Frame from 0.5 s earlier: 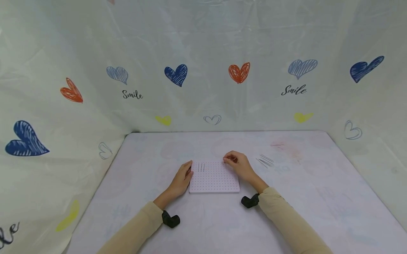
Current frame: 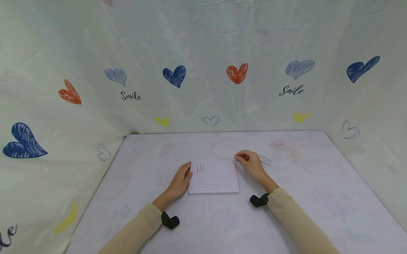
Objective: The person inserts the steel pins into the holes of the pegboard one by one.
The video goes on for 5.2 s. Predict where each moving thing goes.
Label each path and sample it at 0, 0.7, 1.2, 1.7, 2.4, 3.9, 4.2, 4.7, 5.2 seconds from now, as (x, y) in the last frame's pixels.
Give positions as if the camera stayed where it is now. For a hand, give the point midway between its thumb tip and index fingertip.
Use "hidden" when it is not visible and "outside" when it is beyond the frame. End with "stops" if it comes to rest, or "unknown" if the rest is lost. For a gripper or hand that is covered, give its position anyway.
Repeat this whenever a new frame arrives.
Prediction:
right hand: (234, 158) (251, 156) (257, 158) (259, 160) (259, 163) stops

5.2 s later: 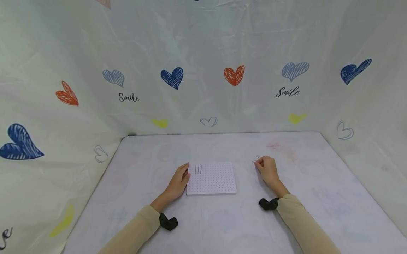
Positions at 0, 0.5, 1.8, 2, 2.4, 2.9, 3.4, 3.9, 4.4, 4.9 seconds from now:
thin steel pin: (256, 162) (252, 156) (224, 162) (220, 163) (210, 168) (205, 169) stops
right hand: (256, 165) (254, 158) (224, 160) (219, 161) (210, 165) (204, 168) (202, 169) (201, 169) (202, 169) (213, 165)

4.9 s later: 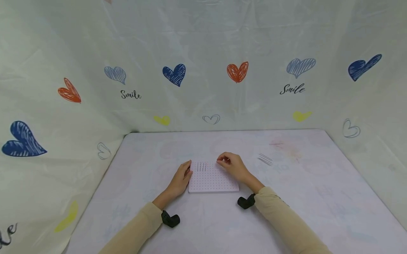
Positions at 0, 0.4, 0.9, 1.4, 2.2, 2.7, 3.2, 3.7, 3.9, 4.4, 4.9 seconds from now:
thin steel pin: (263, 161) (263, 161) (263, 161) (263, 161) (263, 161) (262, 161) (262, 161) (261, 161) (261, 160) (260, 156) (250, 159)
right hand: (216, 163) (230, 158) (248, 156) (260, 158) (263, 162) (262, 163) (262, 163) (262, 164) (262, 163) (260, 158) (249, 158)

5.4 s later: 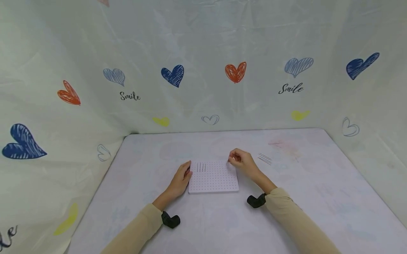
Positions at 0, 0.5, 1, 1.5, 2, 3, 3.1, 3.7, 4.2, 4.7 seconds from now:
thin steel pin: (228, 161) (214, 164) (209, 167) stops
right hand: (228, 160) (213, 163) (208, 166) (206, 167) (206, 169) (233, 161) (235, 160) (253, 159) (263, 161) (264, 162)

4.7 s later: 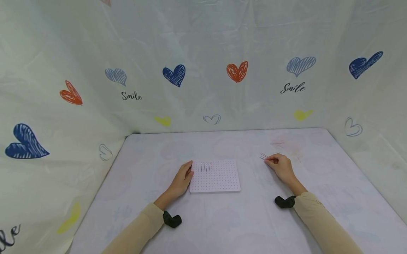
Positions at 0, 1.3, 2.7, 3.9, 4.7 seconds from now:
thin steel pin: (265, 160) (264, 160) (264, 160) (259, 156) (232, 162)
right hand: (266, 162) (265, 162) (265, 163) (259, 155) (232, 161)

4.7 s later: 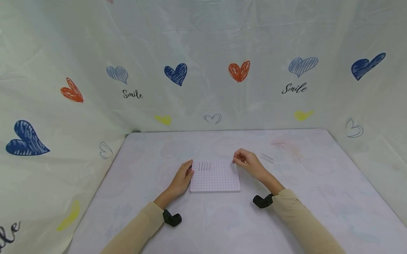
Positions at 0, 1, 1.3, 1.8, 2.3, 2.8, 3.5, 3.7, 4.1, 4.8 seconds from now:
thin steel pin: (233, 162) (213, 166) stops
right hand: (233, 161) (213, 165) (212, 166) (211, 167) (211, 168) (218, 166) (242, 158) (248, 157) (257, 156) (266, 159)

